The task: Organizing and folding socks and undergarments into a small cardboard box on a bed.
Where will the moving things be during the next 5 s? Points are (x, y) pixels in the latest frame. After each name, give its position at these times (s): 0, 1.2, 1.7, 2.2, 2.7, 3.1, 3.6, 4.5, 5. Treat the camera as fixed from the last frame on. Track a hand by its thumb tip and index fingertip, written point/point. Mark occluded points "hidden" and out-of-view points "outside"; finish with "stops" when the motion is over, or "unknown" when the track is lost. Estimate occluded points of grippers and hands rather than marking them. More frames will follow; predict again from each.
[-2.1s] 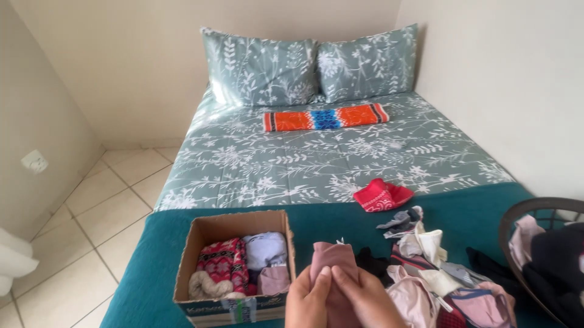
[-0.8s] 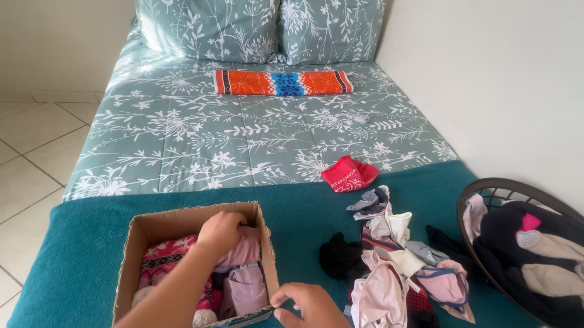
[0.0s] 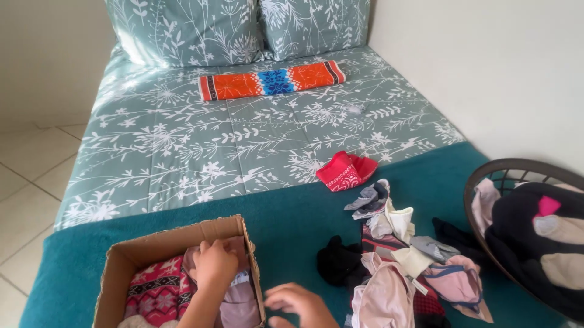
dusty pink underwear: (228, 253) (211, 256) stops
cream ankle sock: (412, 261) (362, 274) (379, 257) (380, 230) (382, 288) outside outside outside outside
cream ankle sock: (400, 222) (400, 222) (390, 218) (466, 230) (486, 287) (388, 327) outside outside outside
left hand: (230, 247)/(222, 244) (376, 272)/(375, 268) (399, 228)/(398, 215) (404, 215)/(401, 199) (397, 290)/(396, 277) outside outside outside/(98, 309) outside
right hand: (270, 322)/(269, 308) (399, 293)/(389, 283) (404, 219)/(401, 222) (465, 196)/(447, 199) (493, 259)/(471, 230) (386, 327)/(391, 310) outside (164, 297)/(148, 307) (183, 312)/(178, 311)

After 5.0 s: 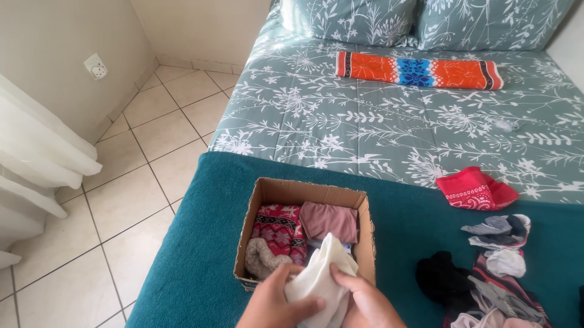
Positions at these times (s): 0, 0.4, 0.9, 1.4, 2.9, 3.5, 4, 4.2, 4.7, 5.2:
cream ankle sock: (318, 284) (298, 220) (342, 261) (329, 257) (333, 264) stops
cream ankle sock: (329, 281) (302, 226) (348, 265) (333, 259) (337, 268) stops
pale pink underwear: (476, 322) (476, 322) (476, 322) (476, 322) outside (441, 327) outside (583, 293) (491, 293) (518, 303)
pink underwear with blue trim: outside outside outside outside (439, 319) outside outside stops
left hand: (323, 302)/(301, 270) (288, 218)/(283, 197) (342, 270)/(328, 271) (350, 270)/(354, 256) outside/(465, 319) outside/(479, 327) outside outside outside outside
right hand: (336, 262)/(323, 259) (396, 239)/(391, 236) (384, 272)/(378, 270) (378, 278)/(370, 278) outside outside outside outside outside outside

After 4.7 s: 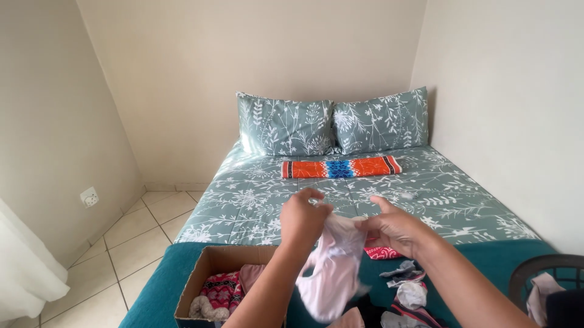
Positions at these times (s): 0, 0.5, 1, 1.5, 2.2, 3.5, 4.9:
dusty pink underwear: (252, 275) (252, 275) (252, 275) (252, 275) (252, 275) (252, 275) (245, 237)
pale pink underwear: (332, 266) (345, 269) (320, 290) (330, 297) (313, 288) (196, 264) (204, 267)
left hand: (330, 207)/(320, 198) (335, 235)/(334, 226) (321, 249)/(313, 242) (337, 274)/(323, 265) (272, 298)/(273, 294) (211, 268)/(211, 255) (227, 243)/(232, 233)
right hand: (355, 219)/(370, 198) (355, 237)/(340, 215) (334, 246)/(344, 247) (346, 258)/(338, 258) (339, 278)/(324, 273) (260, 279)/(260, 283) (226, 311)/(236, 313)

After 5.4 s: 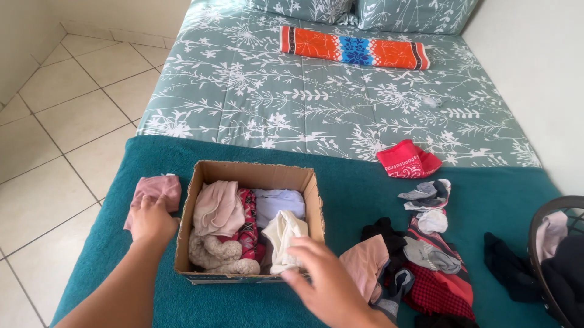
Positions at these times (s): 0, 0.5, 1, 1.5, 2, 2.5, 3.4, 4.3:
pink underwear with blue trim: (366, 264) (373, 264) (406, 233) (393, 243) (319, 248) (275, 191) stops
small white sock: (433, 221) (433, 221) (433, 221) (433, 221) (433, 221) (433, 221) (433, 221) (435, 194)
left hand: (180, 214)/(162, 193) (233, 194)/(234, 183) (446, 272)/(408, 245) (408, 248)/(412, 229) (311, 250)/(310, 252) (274, 193)/(271, 199) (342, 210)/(347, 204) (409, 204)/(410, 202)
right hand: (285, 274)/(290, 250) (342, 296)/(351, 261) (427, 245)/(410, 231) (432, 250)/(398, 236) (348, 242)/(334, 245) (369, 258)/(357, 270) (428, 265)/(419, 264) (427, 195)/(427, 183)

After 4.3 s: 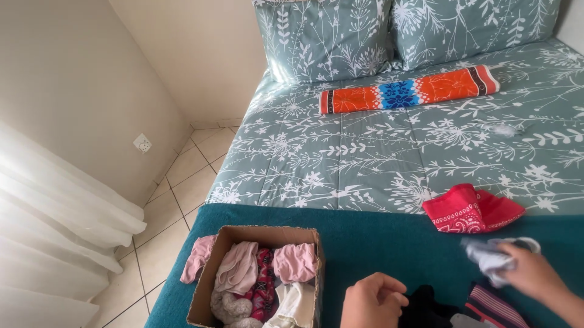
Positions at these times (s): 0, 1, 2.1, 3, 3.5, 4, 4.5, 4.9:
white, pink and gray socks: (493, 255) outside outside (196, 315) outside outside outside outside
small white sock: (500, 271) (468, 319) outside (240, 311) hidden hidden hidden hidden
left hand: (394, 296)/(399, 292) (321, 323)/(331, 311) outside (224, 295)/(245, 276) (214, 323)/(238, 313) (220, 307)/(220, 299) outside (238, 309)/(245, 297)
right hand: (492, 271)/(492, 252) (471, 304)/(474, 290) outside outside outside/(231, 286) outside/(236, 297) outside outside

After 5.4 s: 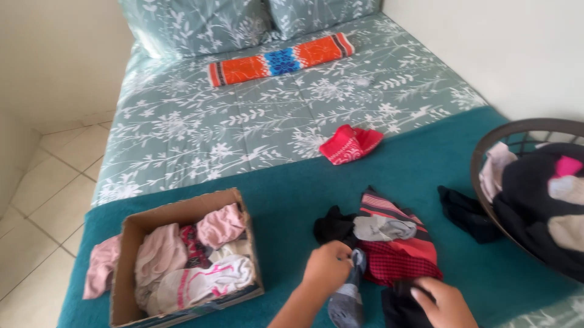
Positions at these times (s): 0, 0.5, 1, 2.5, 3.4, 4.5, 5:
black sock: (335, 227) (336, 224) (340, 217) (364, 200) (328, 222) (364, 259) (311, 237)
black garment: (412, 296) (455, 252) (455, 234) (413, 224) hidden hidden hidden
dark navy sock: (466, 215) (466, 215) (466, 215) (466, 215) (452, 208) (446, 209) (429, 206)
left hand: (350, 262)/(349, 253) (321, 218)/(324, 213) (337, 197)/(337, 193) (372, 188)/(358, 197) (324, 211)/(322, 208) (377, 240)/(362, 236) (299, 214)/(300, 212)
right hand: (415, 294)/(415, 282) (497, 239)/(460, 231) (467, 226)/(451, 215) (439, 212)/(419, 203) (438, 232)/(436, 225) (378, 232)/(371, 220) (433, 195)/(437, 189)

